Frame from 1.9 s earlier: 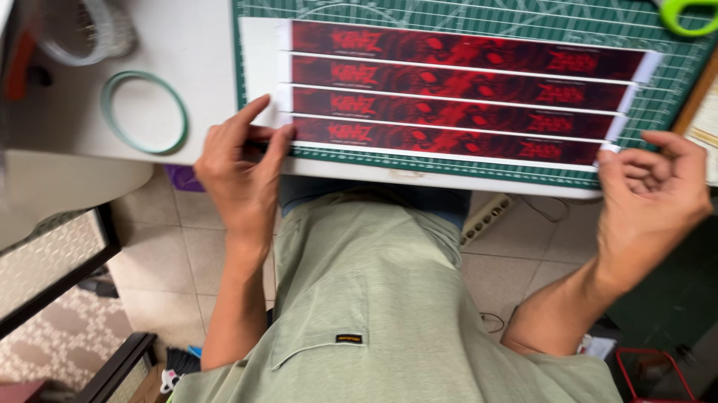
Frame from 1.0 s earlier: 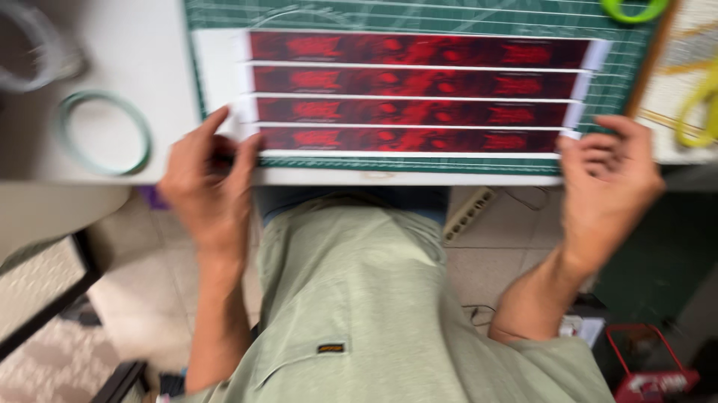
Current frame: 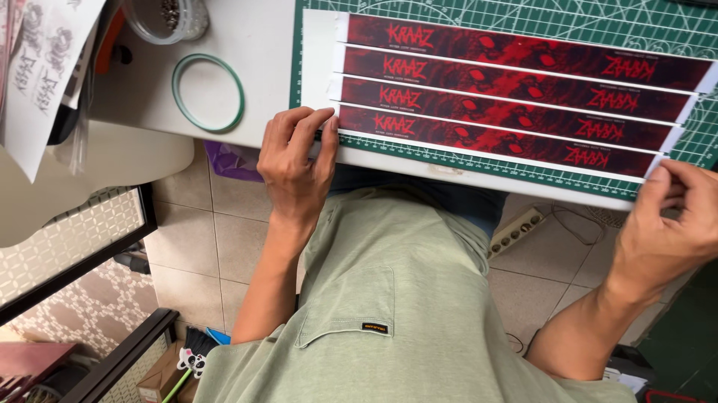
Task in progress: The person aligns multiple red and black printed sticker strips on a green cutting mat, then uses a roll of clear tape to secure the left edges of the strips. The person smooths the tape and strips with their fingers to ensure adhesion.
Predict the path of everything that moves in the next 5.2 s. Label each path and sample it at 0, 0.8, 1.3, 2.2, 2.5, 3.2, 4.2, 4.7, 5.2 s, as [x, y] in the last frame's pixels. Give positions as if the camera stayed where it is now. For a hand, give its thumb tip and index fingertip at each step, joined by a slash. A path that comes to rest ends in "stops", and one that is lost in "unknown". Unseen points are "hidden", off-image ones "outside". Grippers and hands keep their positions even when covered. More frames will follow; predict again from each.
left hand: [332, 118]/[327, 110] [360, 177]/[339, 89] [350, 199]/[336, 103] [357, 186]/[342, 93] [356, 186]/[341, 94] [343, 185]/[334, 91] [337, 135]/[333, 33] [348, 114]/[339, 16] [347, 112]/[345, 20]
right hand: [663, 187]/[662, 175] [662, 164]/[684, 142] [654, 172]/[663, 150] [659, 172]/[659, 147] [658, 169]/[659, 147] [664, 168]/[665, 146] [647, 140]/[697, 100] [658, 129]/[694, 74] [658, 132]/[690, 79]

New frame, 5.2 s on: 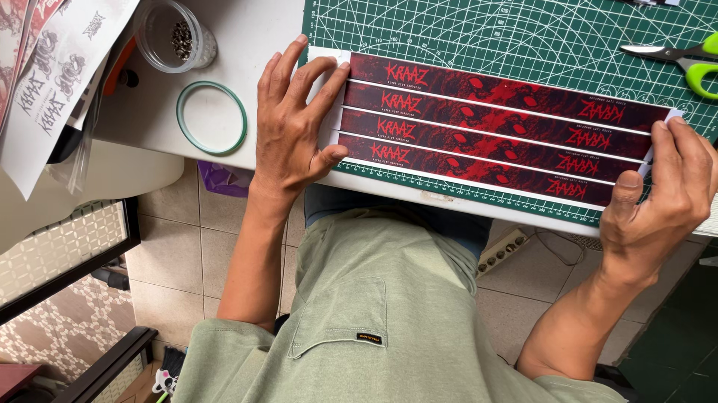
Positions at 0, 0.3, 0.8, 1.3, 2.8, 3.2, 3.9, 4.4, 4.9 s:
green tape roll: [211, 118] [211, 118] [211, 118] [211, 118] [211, 118] [211, 118] [219, 155] [319, 222] [344, 241]
left hand: [351, 154]/[349, 68] [351, 153]/[349, 67] [351, 155]/[349, 69] [351, 154]/[347, 70] [198, 230]/[260, 150] [309, 217]/[282, 199] [217, 218]/[212, 213] [263, 298]/[275, 283] [275, 292]/[295, 280]
right hand: [627, 181]/[653, 132] [624, 176]/[655, 127] [624, 177]/[653, 129] [626, 178]/[654, 127] outside/[689, 179] [617, 189]/[623, 170] [374, 293]/[369, 275] [330, 343]/[325, 321] [381, 340]/[355, 312]

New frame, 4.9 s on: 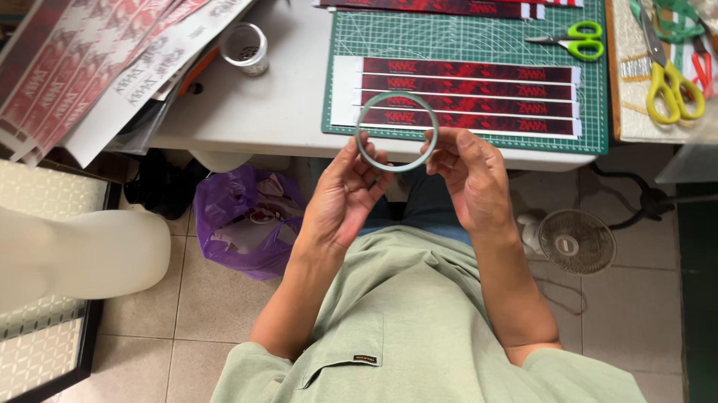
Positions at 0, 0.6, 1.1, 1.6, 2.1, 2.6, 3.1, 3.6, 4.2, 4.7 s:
green tape roll: [397, 131] [394, 137] [401, 141] [410, 166] [390, 135] [373, 142] [371, 150] [367, 158] [369, 156] [420, 208]
left hand: [350, 144]/[365, 139] [351, 144]/[368, 138] [354, 151]/[369, 143] [383, 172]/[412, 163] [413, 181]/[420, 154] [402, 179]/[410, 159] [401, 181]/[410, 161] [390, 176]/[406, 162] [399, 171]/[400, 152] [406, 204]/[387, 164]
right hand: [466, 135]/[432, 135] [452, 154]/[430, 146] [441, 160]/[437, 148] [446, 154]/[440, 144] [428, 164]/[422, 140] [413, 176]/[417, 157] [423, 180]/[417, 162] [425, 181]/[420, 173] [420, 163]/[414, 167] [457, 157]/[449, 163]

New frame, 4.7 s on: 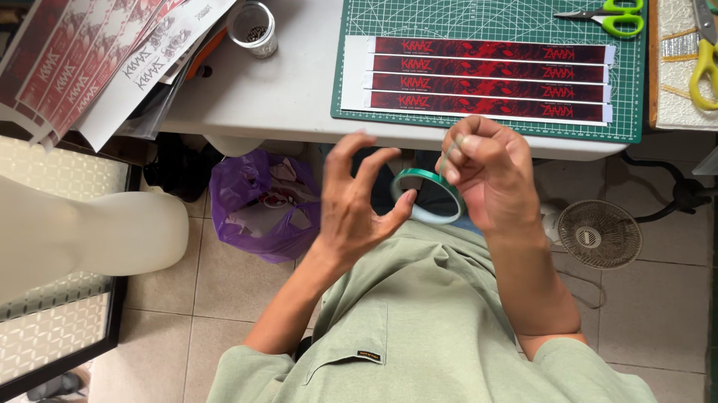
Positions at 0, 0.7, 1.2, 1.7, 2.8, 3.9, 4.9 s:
green tape roll: [427, 196] [390, 194] [394, 198] [389, 198] [380, 202] [370, 197] [348, 132]
left hand: [411, 191]/[391, 149] [416, 204]/[406, 162] [412, 201]/[413, 172] [405, 198]/[408, 175] [401, 215]/[399, 175] [362, 211]/[374, 199] [359, 117]/[355, 95]
right hand: [466, 142]/[458, 149] [447, 149]/[443, 147] [447, 140]/[432, 148] [432, 161]/[429, 145] [422, 145]/[422, 140] [423, 89]/[424, 85] outside

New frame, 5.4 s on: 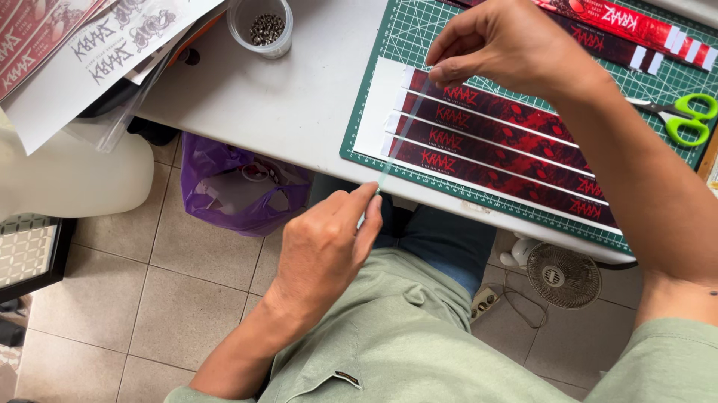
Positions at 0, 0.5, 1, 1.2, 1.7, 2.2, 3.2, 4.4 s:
left hand: [377, 202]/[374, 184] [390, 185]/[385, 159] [392, 181]/[385, 157] [394, 176]/[386, 154] [388, 183]/[382, 154] [390, 183]/[381, 153] [390, 180]/[382, 154] [393, 177]/[381, 153]
right hand: [436, 73]/[428, 61] [427, 50]/[429, 44] [418, 44]/[423, 37] [417, 41]/[422, 35] [417, 42]/[423, 35] [417, 40]/[423, 34] stops

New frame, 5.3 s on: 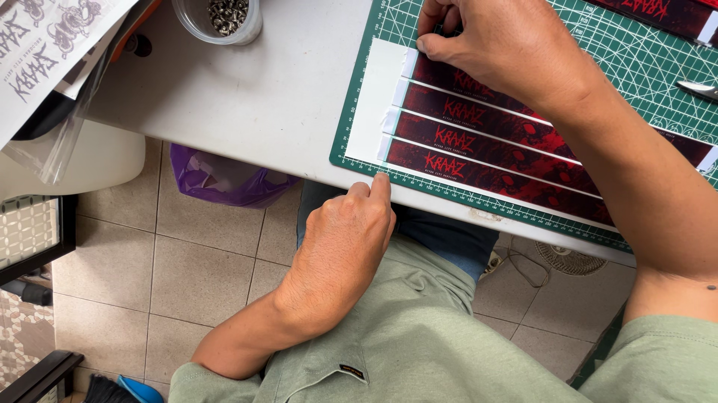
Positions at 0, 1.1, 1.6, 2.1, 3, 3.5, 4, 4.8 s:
left hand: [384, 208]/[372, 202] [348, 221]/[358, 193] [350, 221]/[360, 204] [355, 220]/[366, 198] [358, 218]/[367, 199] [359, 216]/[368, 193] [369, 217]/[373, 204] [368, 217]/[371, 200]
right hand: [422, 39]/[429, 29] [421, 40]/[428, 31] [423, 36]/[428, 24] [424, 37]/[430, 14] [448, 100]/[422, 73] [444, 110]/[420, 80] [445, 120]/[427, 89] [438, 149]/[410, 116]

